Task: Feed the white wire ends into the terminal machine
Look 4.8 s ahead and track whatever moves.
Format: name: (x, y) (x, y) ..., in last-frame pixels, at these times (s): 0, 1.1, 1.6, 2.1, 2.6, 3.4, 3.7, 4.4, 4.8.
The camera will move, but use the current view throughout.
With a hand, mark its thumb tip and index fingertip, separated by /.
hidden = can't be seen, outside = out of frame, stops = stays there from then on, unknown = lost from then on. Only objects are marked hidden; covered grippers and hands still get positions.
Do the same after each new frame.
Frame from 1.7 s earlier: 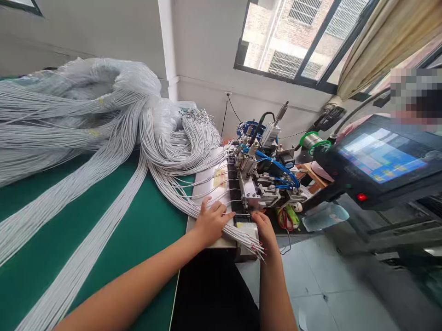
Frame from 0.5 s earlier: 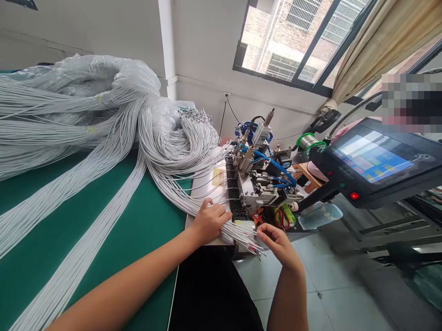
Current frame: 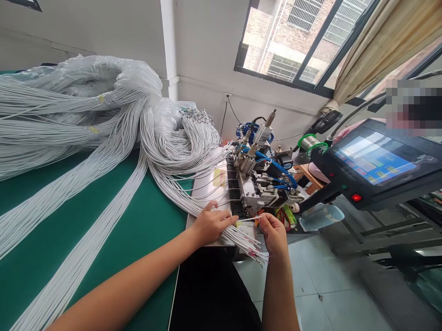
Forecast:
white wire: (248, 220) (241, 212) (241, 212) (242, 213) (235, 200) (235, 200) (235, 200) hidden hidden
right hand: (262, 216)/(260, 219) (250, 212)/(254, 220) (251, 212)/(253, 219) (250, 212)/(254, 220) (260, 221)/(258, 227) (259, 214)/(256, 214) (259, 214)/(255, 214) (252, 214)/(251, 217) (250, 211)/(252, 218)

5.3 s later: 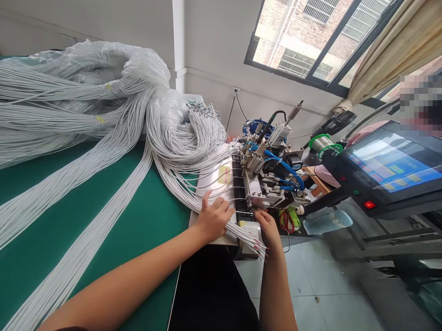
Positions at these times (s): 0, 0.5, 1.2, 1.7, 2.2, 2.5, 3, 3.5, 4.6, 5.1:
white wire: (244, 212) (240, 199) (240, 199) (240, 199) hidden hidden hidden hidden hidden hidden
white wire: hidden hidden (245, 217) (247, 219) (250, 217) (246, 214) (246, 213) (240, 202) stops
left hand: (224, 217)/(233, 212) (226, 217)/(236, 211) (225, 216)/(239, 210) (233, 217)/(232, 220) (228, 217)/(238, 217) (226, 218)/(239, 214) (223, 220)/(237, 213) (224, 219)/(236, 211) (228, 213)/(238, 212) (228, 215)/(236, 215)
right hand: (256, 212)/(257, 219) (259, 231)/(256, 233) (256, 217)/(255, 222) (262, 213)/(260, 216) (260, 211)/(259, 215) (256, 213)/(258, 220) (255, 212)/(258, 220) (267, 220)/(264, 224) (265, 214)/(264, 217) (264, 210)/(262, 215)

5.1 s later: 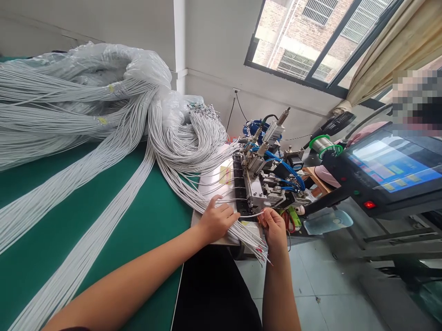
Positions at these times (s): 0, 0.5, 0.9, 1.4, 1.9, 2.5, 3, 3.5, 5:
white wire: (251, 216) (248, 213) (247, 213) (246, 213) (241, 199) (241, 199) (241, 199) hidden hidden
white wire: hidden hidden hidden hidden (251, 228) (252, 217) (252, 217) (248, 213) (242, 200)
right hand: (265, 210)/(263, 215) (257, 213)/(258, 219) (256, 212)/(259, 220) (258, 213)/(259, 220) (268, 235)/(264, 235) (266, 218)/(265, 219) (264, 213)/(262, 216) (257, 213)/(259, 221) (266, 250)/(267, 252)

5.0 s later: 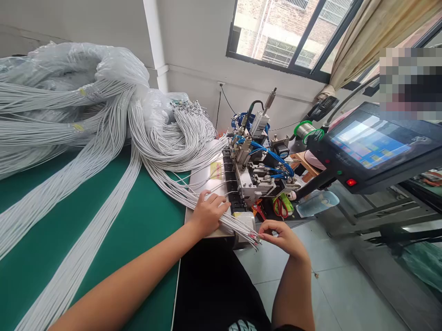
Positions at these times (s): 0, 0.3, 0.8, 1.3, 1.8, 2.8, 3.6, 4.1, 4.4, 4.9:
white wire: (247, 231) (246, 225) (248, 213) (244, 207) (238, 204) (231, 192) (231, 192) hidden hidden hidden
white wire: hidden hidden hidden hidden hidden (250, 225) (248, 212) (240, 204) stops
left hand: (219, 211)/(229, 205) (218, 210)/(231, 207) (228, 218)/(238, 215) (225, 212)/(234, 209) (220, 213)/(229, 206) (220, 213)/(230, 206) (226, 215)/(237, 211) (219, 215)/(231, 204) stops
right hand: (259, 236)/(260, 238) (260, 231)/(262, 234) (262, 208)/(259, 213) (255, 202)/(253, 206) (248, 202)/(251, 209) (261, 228)/(262, 231) (259, 209)/(258, 213) (250, 203)/(251, 209) stops

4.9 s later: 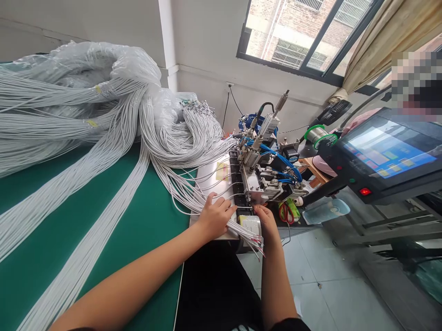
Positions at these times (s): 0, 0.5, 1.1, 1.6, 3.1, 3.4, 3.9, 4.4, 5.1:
white wire: (244, 208) (238, 195) (238, 195) (238, 195) hidden hidden hidden hidden hidden
white wire: hidden hidden (248, 229) (248, 211) (238, 194) (238, 194) (238, 194) hidden hidden
white wire: hidden hidden hidden hidden hidden (245, 230) (247, 210) stops
left hand: (226, 218)/(235, 208) (226, 218)/(236, 207) (226, 215)/(237, 210) (229, 213)/(237, 210) (224, 216)/(234, 207) (227, 216)/(233, 205) (230, 209)/(235, 206) (228, 211)/(233, 214) (225, 214)/(237, 208)
right hand: (254, 206)/(256, 215) (264, 227)/(261, 230) (260, 231)/(258, 234) (259, 207)/(258, 210) (264, 210)/(262, 217) (257, 232)/(256, 234) (260, 209)/(260, 213) (258, 206)/(257, 210) (254, 207)/(257, 213)

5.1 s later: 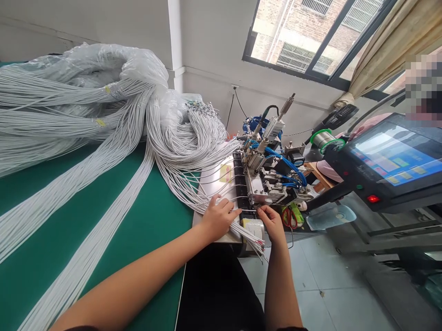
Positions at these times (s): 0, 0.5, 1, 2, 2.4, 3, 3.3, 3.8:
white wire: (249, 211) (248, 211) (242, 197) (242, 197) hidden hidden hidden hidden
white wire: hidden hidden hidden (253, 215) (250, 211) (248, 211) (249, 211) (241, 197)
right hand: (258, 210)/(260, 217) (258, 210)/(259, 217) (268, 233)/(265, 237) (263, 211)/(263, 216) (259, 210)/(259, 216) (257, 210)/(260, 217) (265, 213)/(262, 218) (261, 234)/(259, 235)

